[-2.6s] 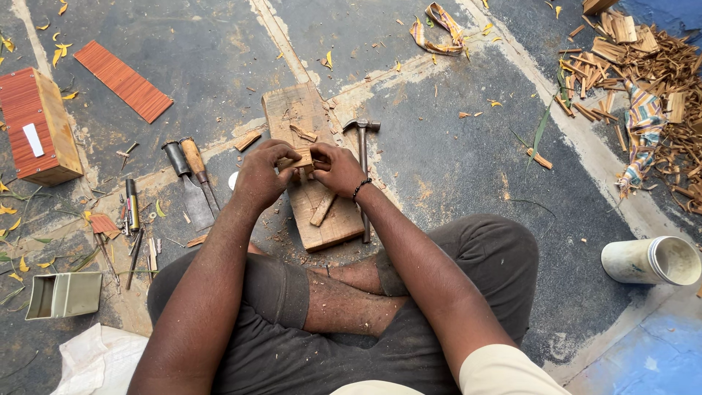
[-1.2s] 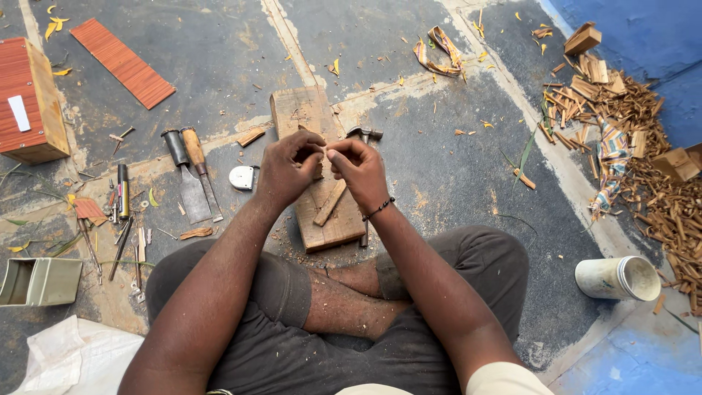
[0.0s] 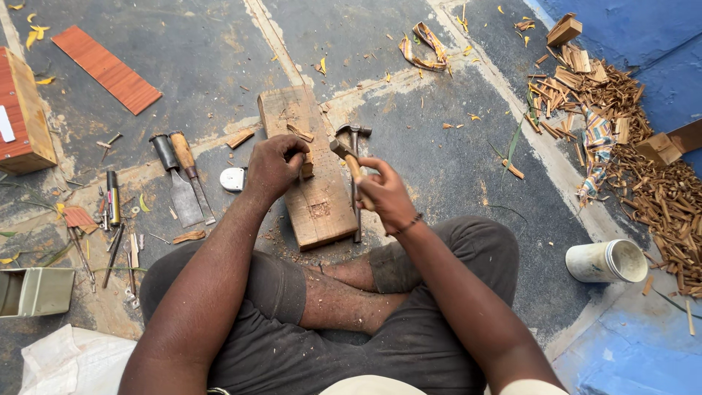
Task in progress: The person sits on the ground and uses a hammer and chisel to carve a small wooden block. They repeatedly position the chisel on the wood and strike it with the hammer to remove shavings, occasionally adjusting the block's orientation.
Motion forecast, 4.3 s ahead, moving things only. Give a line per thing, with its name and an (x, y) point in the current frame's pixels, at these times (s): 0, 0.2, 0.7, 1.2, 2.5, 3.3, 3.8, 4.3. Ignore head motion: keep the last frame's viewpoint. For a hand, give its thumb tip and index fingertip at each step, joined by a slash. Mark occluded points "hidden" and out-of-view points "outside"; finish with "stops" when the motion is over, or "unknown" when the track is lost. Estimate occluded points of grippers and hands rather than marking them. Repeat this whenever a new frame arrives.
small wooden-handled hammer: (352, 165) (365, 200) (342, 208) (336, 153) (348, 200) (342, 212) stops
small wooden block workpiece: (305, 163) (304, 165) (303, 168) (302, 164) (304, 164) (295, 155) stops
left hand: (299, 156)/(304, 149) (299, 155)/(304, 150) (298, 157)/(304, 151) (301, 158)/(301, 146) (298, 158)/(300, 139) (292, 170)/(292, 139) (291, 168)/(290, 149) (285, 164)/(288, 149)
right hand: (359, 185)/(358, 172) (371, 210)/(366, 200) (350, 219)/(346, 209) (348, 180)/(346, 152) (363, 206)/(355, 197) (305, 167)/(305, 134) (299, 168)/(299, 136) (299, 164)/(300, 137)

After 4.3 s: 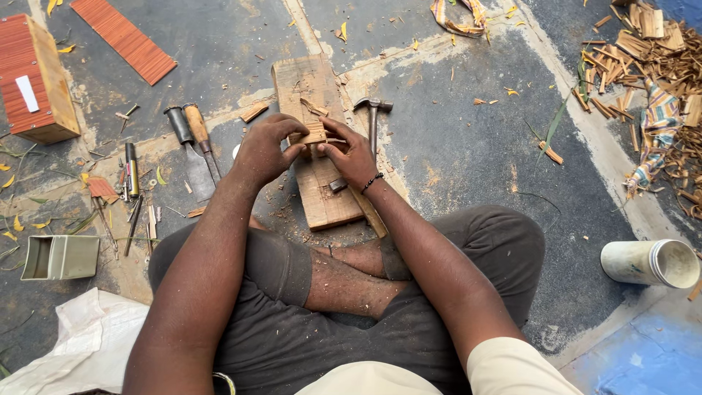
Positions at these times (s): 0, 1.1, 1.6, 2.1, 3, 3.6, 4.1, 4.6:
right hand: (317, 148)/(319, 118) (319, 145)/(324, 129) (323, 142)/(324, 137) (325, 141)/(325, 137) (325, 141)/(324, 128) stops

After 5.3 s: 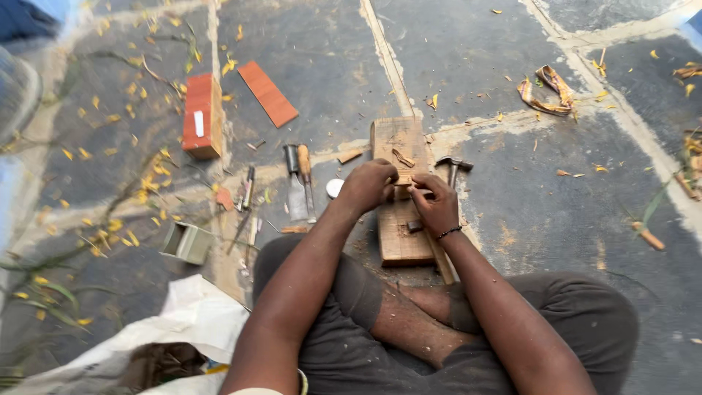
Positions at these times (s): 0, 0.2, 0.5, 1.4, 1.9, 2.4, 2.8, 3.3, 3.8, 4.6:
small wooden-handled hammer: (434, 247) (434, 247) (432, 240) (430, 181) (427, 173) (444, 169) (440, 172) (420, 189) (422, 186) (425, 193)
right hand: (408, 189)/(412, 178) (414, 202)/(422, 187) (426, 260)/(446, 237) (441, 197)/(441, 177) (435, 194)/(436, 171) (453, 192)/(454, 169) (446, 194)/(449, 170) (435, 198)/(434, 180) (435, 197)/(433, 179) (436, 204)/(436, 185)

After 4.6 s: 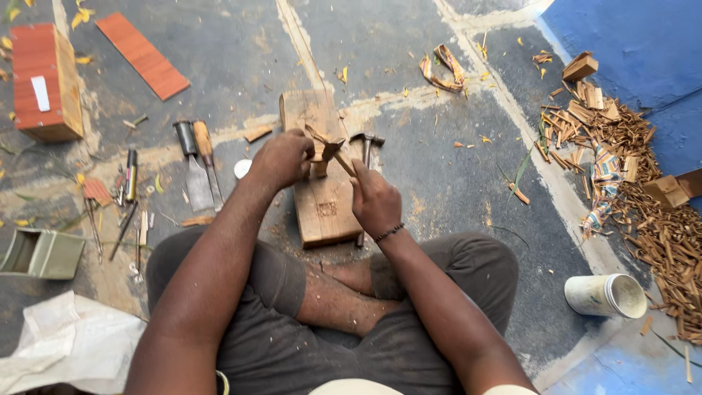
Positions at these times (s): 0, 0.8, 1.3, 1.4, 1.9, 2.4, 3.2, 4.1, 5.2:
small wooden-handled hammer: (343, 163) (357, 166) (368, 183) (362, 181) (355, 186) (366, 178) (360, 184) (363, 179) (353, 177)
small wooden block workpiece: (318, 162) (325, 165) (321, 162) (320, 161) (327, 167) (333, 162) (329, 164) (325, 157) (325, 157)
left hand: (305, 163)/(309, 158) (314, 161)/(318, 158) (311, 157)/(313, 148) (305, 159)/(314, 142) (310, 166)/(312, 153) (321, 175)/(312, 158) (320, 182)/(311, 156) (148, 158)/(143, 158) (150, 163)/(137, 156)
right hand: (355, 176)/(354, 156) (365, 179)/(365, 164) (369, 193)/(364, 192) (365, 193)/(358, 189) (355, 197)/(350, 193) (362, 191)/(366, 180) (357, 197)/(357, 189) (357, 194)/(361, 184) (346, 192)/(353, 181)

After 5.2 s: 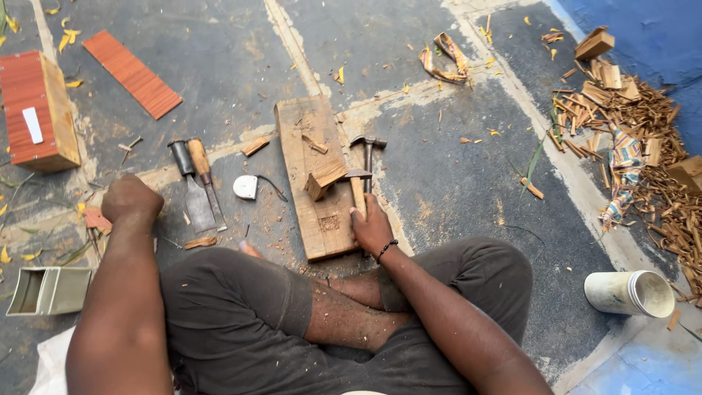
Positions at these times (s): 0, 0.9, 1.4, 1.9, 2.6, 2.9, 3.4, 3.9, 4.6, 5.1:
small wooden-handled hammer: (358, 192) (362, 189) (362, 190) (388, 165) (355, 187) (351, 185) (371, 174) (359, 181) (354, 183) (351, 180)
small wooden block workpiece: (325, 179) (339, 176) (340, 177) (338, 174) (331, 180) (331, 182) (336, 180) (335, 182) stops
left hand: (150, 192)/(137, 185) (328, 173)/(330, 172) (328, 176)/(325, 168) (326, 180)/(324, 159) (322, 177)/(321, 156) (322, 178)/(322, 158) (325, 184)/(332, 163) (326, 182)/(327, 156) (324, 180)/(318, 153) (324, 180)/(317, 152)
right hand: (351, 208)/(358, 196) (354, 206)/(360, 195) (356, 206)/(362, 196) (386, 189)/(392, 169) (368, 207)/(371, 177) (368, 204)/(369, 177) (379, 194)/(381, 173) (369, 202)/(370, 178) (365, 205)/(367, 178) (364, 203)/(365, 177)

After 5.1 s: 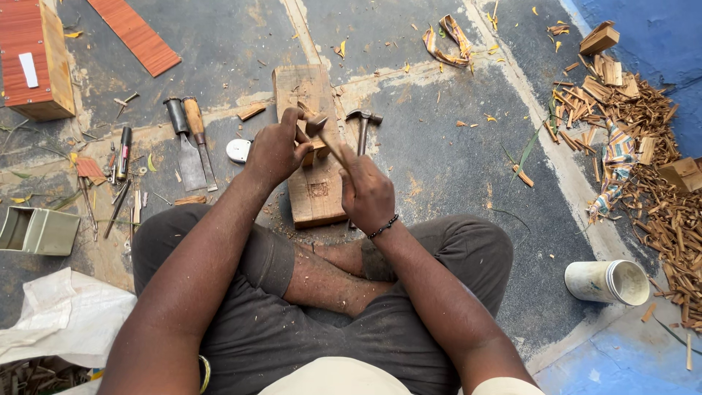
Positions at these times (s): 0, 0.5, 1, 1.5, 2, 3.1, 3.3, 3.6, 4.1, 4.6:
small wooden-handled hammer: (331, 147) (336, 153) (343, 149) (342, 148) (351, 145) (359, 142) stops
left hand: (306, 148)/(300, 117) (305, 150)/(299, 114) (308, 151)/(307, 108) (309, 149)/(307, 145) (311, 149)/(310, 145) (298, 138)/(298, 139) (298, 141)/(296, 139) (301, 145)/(304, 143) stops
right hand: (343, 172)/(345, 144) (346, 170)/(347, 144) (351, 168)/(353, 143) (351, 168)/(354, 144) (361, 162)/(361, 145) (365, 159)/(366, 147) stops

